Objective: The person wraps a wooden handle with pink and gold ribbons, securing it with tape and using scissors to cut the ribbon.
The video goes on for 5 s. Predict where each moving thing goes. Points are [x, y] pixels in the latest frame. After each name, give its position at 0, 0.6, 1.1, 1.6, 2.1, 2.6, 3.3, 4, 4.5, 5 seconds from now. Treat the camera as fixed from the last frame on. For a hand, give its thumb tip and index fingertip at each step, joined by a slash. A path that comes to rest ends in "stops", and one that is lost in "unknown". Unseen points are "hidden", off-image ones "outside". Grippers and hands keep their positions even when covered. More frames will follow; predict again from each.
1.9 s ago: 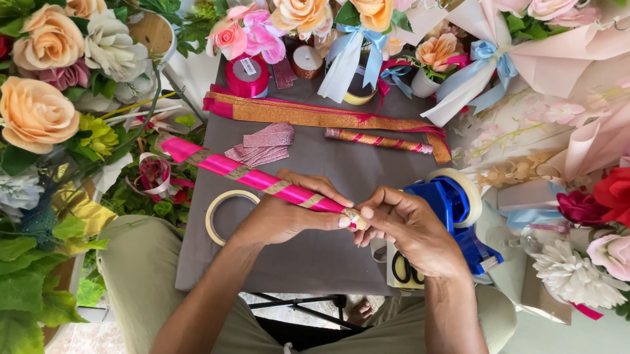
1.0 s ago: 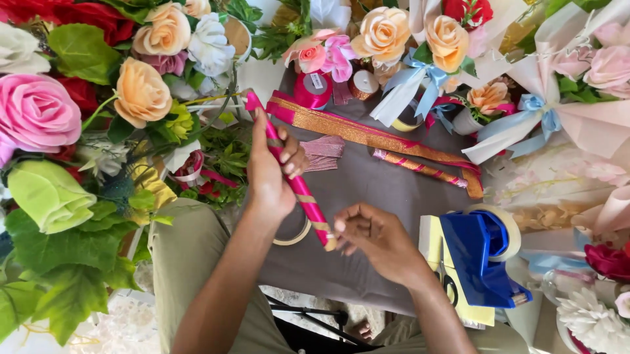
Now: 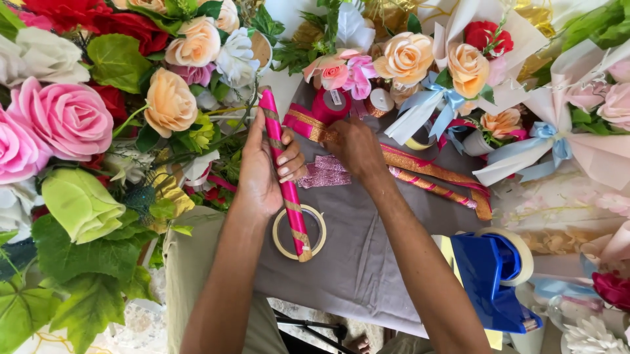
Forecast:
wooden handle wrapped in pink ribbon: [285, 174] [293, 177] [324, 201] [349, 245] [364, 266] [374, 259] [380, 236] stops
gold glitter ribbon strip: [390, 156] [402, 161] [503, 133] [451, 219] [399, 305] [420, 284] [415, 281] [410, 277] stops
left hand: [253, 107]/[282, 139] [267, 111]/[293, 145] [317, 135]/[331, 176] [364, 173]/[366, 224] [398, 213]/[393, 260] [413, 231]/[410, 255] [414, 236]/[406, 225] [414, 232]/[406, 224] [413, 228]/[405, 223] [412, 227]/[406, 222]
right hand: [327, 143]/[329, 132] [340, 132]/[339, 125] [569, 118]/[584, 112] unknown

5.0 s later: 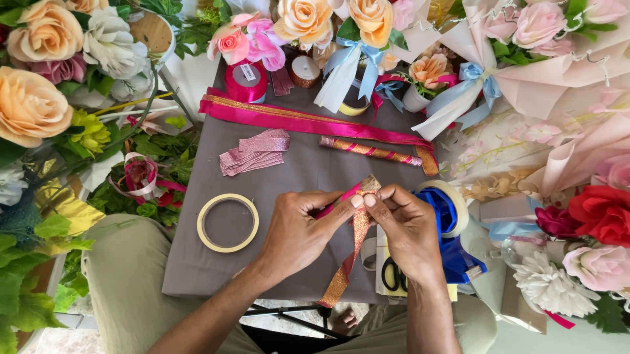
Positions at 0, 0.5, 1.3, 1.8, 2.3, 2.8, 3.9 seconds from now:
wooden handle wrapped in pink ribbon: [324, 212] [314, 218] [328, 220] [325, 224] [316, 238] [304, 233] [305, 235]
gold glitter ribbon strip: [356, 252] [356, 243] [366, 247] [363, 245] [349, 256] [341, 255] [338, 258]
left hand: [355, 202]/[352, 196] [360, 204]/[355, 201] [370, 212]/[365, 214] [371, 216]/[368, 211] [371, 232]/[362, 234] [367, 227]/[358, 226] [362, 224]/[356, 218]
right hand: [368, 198]/[368, 208] [436, 260]/[435, 253] [444, 290]/[438, 287] [448, 287]/[441, 286] [409, 261]/[416, 254] [386, 227]/[384, 218] [383, 210]/[375, 195]

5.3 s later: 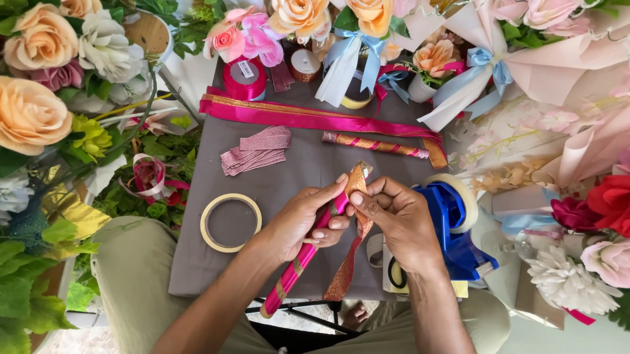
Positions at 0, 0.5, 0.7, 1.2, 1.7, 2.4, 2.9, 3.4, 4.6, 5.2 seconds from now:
wooden handle wrapped in pink ribbon: [315, 241] [328, 239] [330, 237] [331, 235] [328, 234] [323, 241] [333, 235] [332, 230] [341, 226] [330, 224]
gold glitter ribbon strip: [357, 241] [366, 247] [367, 243] [361, 239] [367, 242] [366, 241] [369, 243] [371, 240] [376, 238] [372, 234]
left hand: [344, 175]/[341, 213] [350, 185]/[356, 235] [349, 188]/[349, 240] [347, 181]/[340, 232] [340, 169]/[335, 223] [340, 176]/[328, 231] [353, 182]/[344, 242] [348, 175]/[337, 232] [359, 180]/[350, 238] [338, 168]/[328, 223]
right hand: [354, 197]/[358, 200] [365, 201]/[361, 197] [367, 199]/[364, 196] [361, 199]/[360, 201] [358, 198]/[361, 208] [353, 206]/[348, 201] [358, 206]/[352, 206] [359, 203]/[360, 214] [364, 198]/[357, 196] [358, 206]/[358, 213]

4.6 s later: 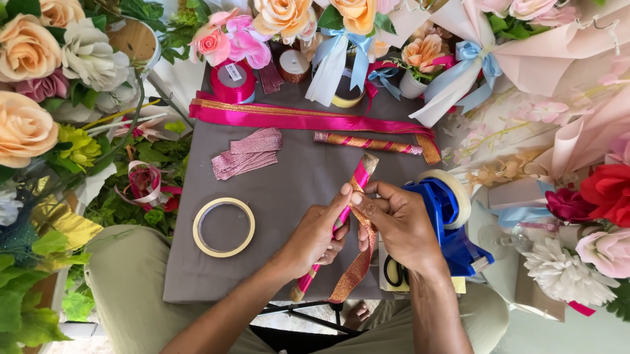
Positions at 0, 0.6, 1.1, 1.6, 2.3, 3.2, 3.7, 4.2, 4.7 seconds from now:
wooden handle wrapped in pink ribbon: [335, 227] [324, 225] [327, 233] [332, 229] [328, 216] [330, 225] [341, 212] [331, 206] [335, 214]
gold glitter ribbon strip: [370, 238] [366, 233] [368, 236] [373, 232] [365, 228] [369, 233] [372, 229] [365, 224] [366, 227]
left hand: [350, 180]/[344, 238] [329, 169]/[322, 225] [329, 174]/[319, 228] [332, 173]/[337, 235] [334, 173]/[328, 225] [331, 175]/[325, 232] [345, 184]/[336, 237] [330, 167]/[325, 221] [332, 174]/[321, 228]
right hand: [357, 198]/[350, 196] [351, 206]/[352, 213] [352, 207]/[352, 213] [355, 203]/[350, 201] [351, 204]/[349, 207] [351, 206]/[344, 207] [357, 199]/[352, 198] [351, 199]/[351, 204] [351, 204]/[345, 202]

